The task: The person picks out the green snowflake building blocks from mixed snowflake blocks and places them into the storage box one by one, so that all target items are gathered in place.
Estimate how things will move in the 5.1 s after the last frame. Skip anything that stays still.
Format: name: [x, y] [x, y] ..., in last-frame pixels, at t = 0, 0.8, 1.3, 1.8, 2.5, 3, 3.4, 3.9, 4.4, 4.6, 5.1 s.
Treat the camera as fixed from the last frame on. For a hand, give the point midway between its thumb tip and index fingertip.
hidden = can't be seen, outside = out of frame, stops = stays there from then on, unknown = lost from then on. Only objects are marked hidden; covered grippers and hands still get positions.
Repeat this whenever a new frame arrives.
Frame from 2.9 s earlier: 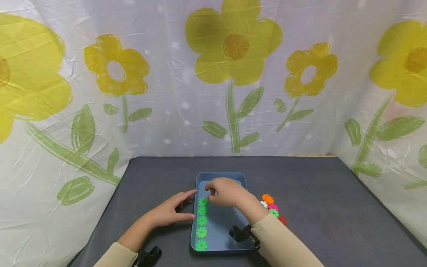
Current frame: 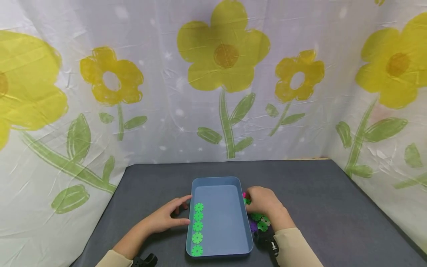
green snowflake block: [247, 201] [247, 190] [233, 188] [213, 186] [199, 194] [197, 200] stops
right hand: [239, 203] [241, 191] [226, 189] [207, 187] [194, 194] [193, 198] [197, 189] [208, 186] [233, 193] [243, 205] [255, 220]

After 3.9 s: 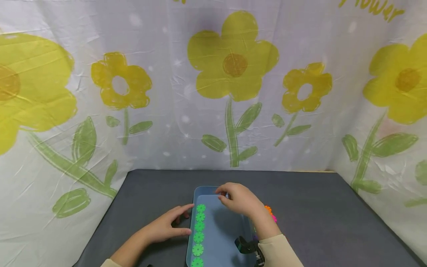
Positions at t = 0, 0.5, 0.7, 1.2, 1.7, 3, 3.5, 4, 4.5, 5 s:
green snowflake block: [272, 231] [272, 231] [272, 231] [271, 230] [269, 230] [267, 205] [244, 192] [222, 188] [208, 193] [203, 199]
right hand: [212, 194] [237, 202] [247, 215] [259, 231] [260, 228] [264, 206] [240, 193] [219, 189] [204, 192] [199, 199]

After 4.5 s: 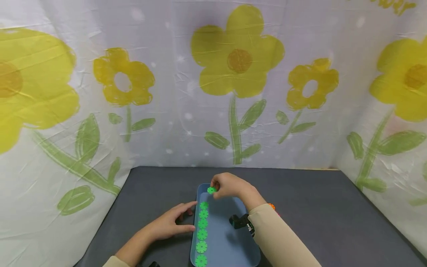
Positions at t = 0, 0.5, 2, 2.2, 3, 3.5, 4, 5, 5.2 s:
green snowflake block: [271, 236] [271, 236] [271, 236] [271, 236] [271, 233] [268, 226] [267, 225] [238, 210] [230, 217]
right hand: [207, 190] [202, 197] [216, 194] [228, 199] [258, 224] [260, 224] [262, 224] [233, 211] [225, 217]

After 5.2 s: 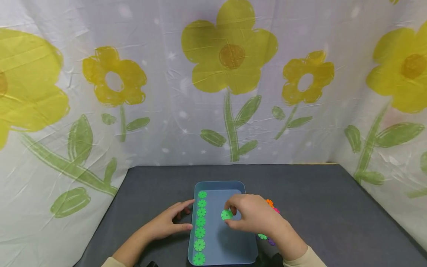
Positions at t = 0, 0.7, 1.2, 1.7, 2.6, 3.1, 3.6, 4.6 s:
green snowflake block: [226, 215] [215, 253] [213, 259] stops
right hand: [222, 215] [209, 251] [207, 256] [220, 229] [253, 212] [253, 213] [250, 213] [251, 217]

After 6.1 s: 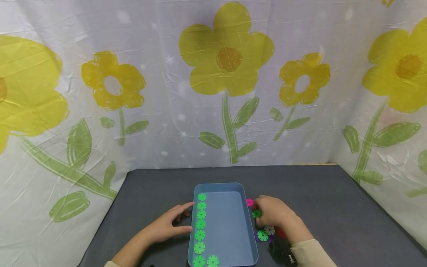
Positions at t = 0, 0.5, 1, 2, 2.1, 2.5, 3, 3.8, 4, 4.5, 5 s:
green snowflake block: [257, 214] [259, 206] [251, 200] [212, 240] [213, 241] [213, 243] stops
green snowflake block: [263, 236] [263, 236] [263, 236] [263, 236] [263, 236] [263, 236] [263, 236] [263, 236] [263, 236] [263, 236] [257, 222]
right hand: [251, 214] [252, 206] [245, 202] [207, 238] [207, 240] [207, 241] [211, 238] [235, 207] [241, 205] [250, 225] [251, 221]

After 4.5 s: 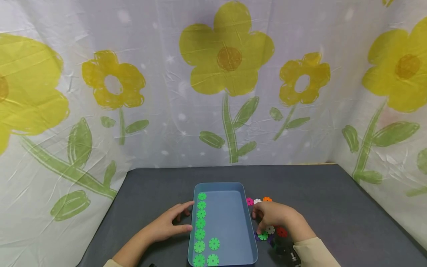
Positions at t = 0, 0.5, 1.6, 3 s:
green snowflake block: [263, 235] [257, 221] [253, 204] [211, 233]
right hand: [250, 224] [251, 220] [246, 205] [212, 228]

